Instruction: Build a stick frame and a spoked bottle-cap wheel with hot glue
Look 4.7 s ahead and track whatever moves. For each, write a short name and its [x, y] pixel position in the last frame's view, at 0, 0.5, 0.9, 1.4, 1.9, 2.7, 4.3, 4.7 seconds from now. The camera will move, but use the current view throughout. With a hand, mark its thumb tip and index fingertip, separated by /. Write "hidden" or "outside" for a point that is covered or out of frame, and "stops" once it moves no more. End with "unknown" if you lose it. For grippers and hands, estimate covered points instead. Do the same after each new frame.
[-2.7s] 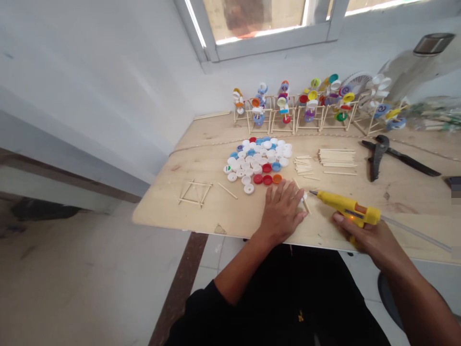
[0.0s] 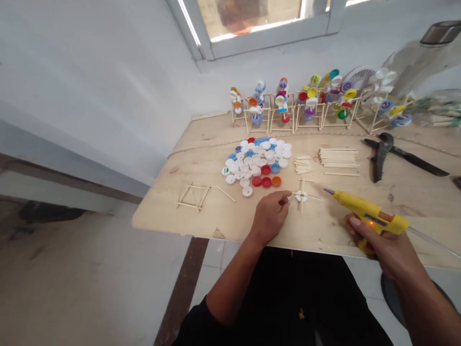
yellow hot glue gun: [370, 213] [365, 212] [356, 209] [341, 217] [330, 220] [334, 223] [333, 223] [344, 220]
left hand: [285, 206]/[293, 197] [293, 197]/[298, 197] [290, 200]/[295, 201] stops
right hand: [350, 218]/[351, 221] [343, 217]/[345, 220] [338, 215]/[340, 215] [324, 224]/[326, 221] [319, 226]/[326, 233] [321, 229]/[327, 233] [322, 230]/[329, 232] [326, 224]/[331, 222]

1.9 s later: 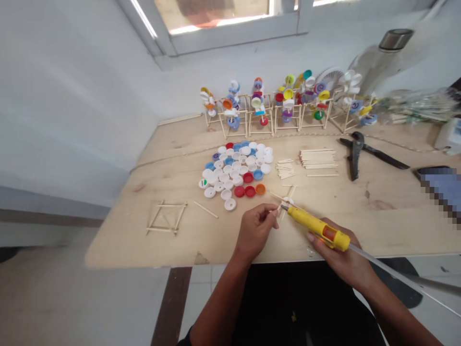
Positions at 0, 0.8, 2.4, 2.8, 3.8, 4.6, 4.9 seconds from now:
yellow hot glue gun: [318, 227] [322, 229] [322, 230] [331, 225] [340, 216] stops
right hand: [308, 236]/[315, 241] [311, 238]/[316, 240] [312, 240]/[318, 239] [315, 233]/[319, 227] [321, 222]/[325, 229] stops

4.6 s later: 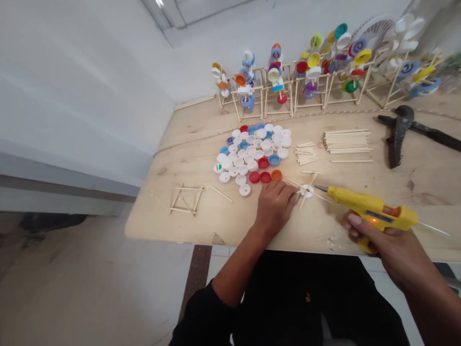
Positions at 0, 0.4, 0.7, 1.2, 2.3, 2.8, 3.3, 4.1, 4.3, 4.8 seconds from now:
yellow hot glue gun: [372, 210] [371, 210] [371, 210] [368, 210] [389, 214] [389, 214] [392, 213] [376, 217] [373, 219] [357, 216]
short wooden stick: [298, 192] [298, 192] [299, 192] [299, 193] [298, 202] [298, 202] [298, 202] hidden hidden hidden
short wooden stick: [309, 173] [309, 173] [309, 173] [309, 173] [309, 173] [306, 173] [303, 172] [276, 176] [276, 179] [292, 197]
left hand: [296, 194]/[296, 195] [295, 194]/[296, 195] [293, 193]/[295, 197] [294, 193]/[295, 197] [299, 176]/[302, 178] [311, 172]/[310, 173] [303, 178]/[308, 176] [276, 182]/[279, 172] [275, 185]/[279, 180] [291, 198]/[296, 194]
right hand: [347, 217]/[349, 223] [346, 217]/[349, 222] [345, 216]/[349, 222] [346, 216]/[347, 224] [366, 218]/[364, 221] [365, 218]/[363, 225] [365, 219]/[365, 228] [348, 223]/[350, 222] [347, 224]/[348, 222] [334, 225]/[336, 218]

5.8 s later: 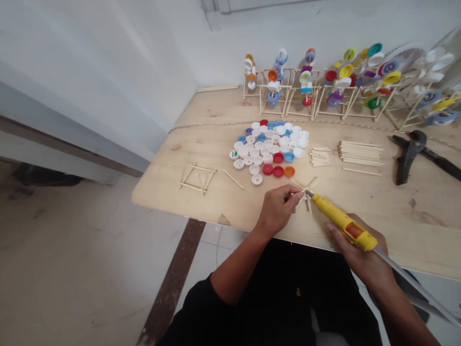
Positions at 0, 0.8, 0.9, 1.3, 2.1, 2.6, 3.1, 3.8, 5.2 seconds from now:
yellow hot glue gun: [345, 223] [346, 222] [343, 224] [344, 223] [358, 222] [357, 221] [357, 222] [358, 222] [378, 222]
left hand: [303, 193]/[304, 198] [303, 194]/[305, 199] [303, 194]/[305, 198] [303, 194]/[305, 198] [295, 194]/[295, 196] [296, 194]/[295, 195] [298, 193]/[295, 196] [296, 193]/[293, 198] [304, 207]/[307, 196]
right hand: [330, 223]/[334, 224] [330, 224]/[336, 231] [331, 224]/[336, 229] [332, 225]/[337, 230] [338, 224]/[343, 219] [338, 223]/[339, 220] [338, 223]/[339, 216] [337, 224]/[341, 221] [352, 220]/[354, 220]

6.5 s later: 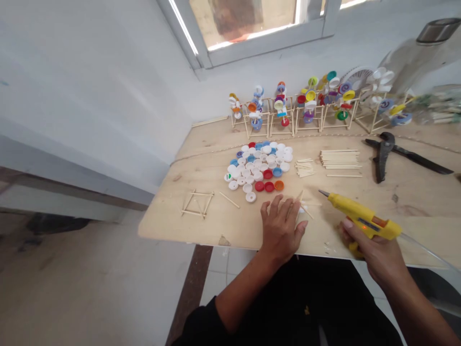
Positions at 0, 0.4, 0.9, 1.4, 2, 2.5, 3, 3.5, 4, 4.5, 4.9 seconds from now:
yellow hot glue gun: [364, 217] [366, 219] [376, 219] [375, 220] [374, 217] [373, 218] [373, 216] [374, 216] [349, 230] [346, 231] [345, 229]
white bottle-cap wheel with stick spokes: [297, 206] [301, 209] [301, 209] [309, 206] [308, 201] stops
short wooden stick: hidden hidden hidden hidden hidden hidden hidden [296, 191] [296, 206] stops
left hand: [303, 221]/[300, 204] [290, 214]/[291, 211] [302, 227]/[294, 224] [291, 207]/[292, 209] [301, 180]/[301, 183] [304, 175]/[305, 176] [305, 173]/[306, 174] [299, 195]/[300, 188] [297, 213]/[299, 210] stops
right hand: [341, 221]/[345, 222] [343, 222]/[348, 224] [351, 221]/[355, 227] [351, 221]/[357, 230] [351, 219]/[353, 223] [350, 220]/[351, 224] [350, 220]/[351, 222] [350, 218]/[353, 222] [328, 236]/[335, 236] stops

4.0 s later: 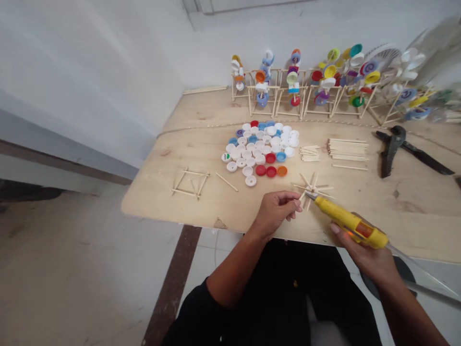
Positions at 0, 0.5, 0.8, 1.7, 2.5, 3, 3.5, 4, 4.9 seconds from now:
yellow hot glue gun: [351, 223] [348, 224] [347, 222] [345, 222] [345, 223] [344, 224] [345, 221] [364, 212] [363, 211]

